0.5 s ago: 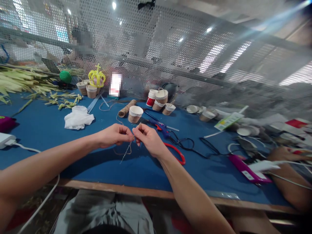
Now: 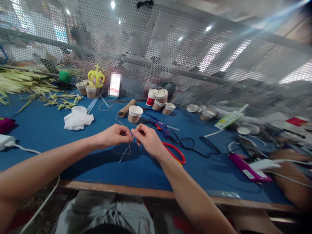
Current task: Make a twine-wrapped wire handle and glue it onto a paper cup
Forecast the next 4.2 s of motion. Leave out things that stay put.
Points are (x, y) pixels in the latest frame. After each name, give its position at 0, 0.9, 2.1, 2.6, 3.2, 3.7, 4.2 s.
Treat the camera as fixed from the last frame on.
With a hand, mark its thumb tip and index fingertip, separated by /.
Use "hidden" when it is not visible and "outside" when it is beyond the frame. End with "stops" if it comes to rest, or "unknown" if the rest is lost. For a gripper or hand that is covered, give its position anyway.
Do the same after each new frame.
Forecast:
thin twine-wrapped wire: (131, 142) (131, 140) (131, 135) stops
strand of jute twine: (121, 140) (124, 140) (126, 135) stops
left hand: (135, 139)/(130, 141) (137, 137)/(131, 138) (135, 133)/(129, 136) (134, 131)/(130, 134) (132, 134)/(128, 134) stops

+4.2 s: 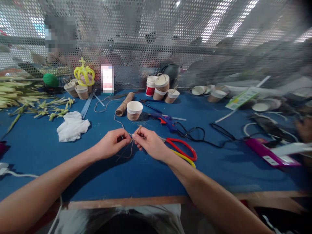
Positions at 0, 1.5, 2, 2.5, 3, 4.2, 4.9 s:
right hand: (132, 135)/(135, 139) (126, 126)/(129, 133) (126, 132)/(130, 136) stops

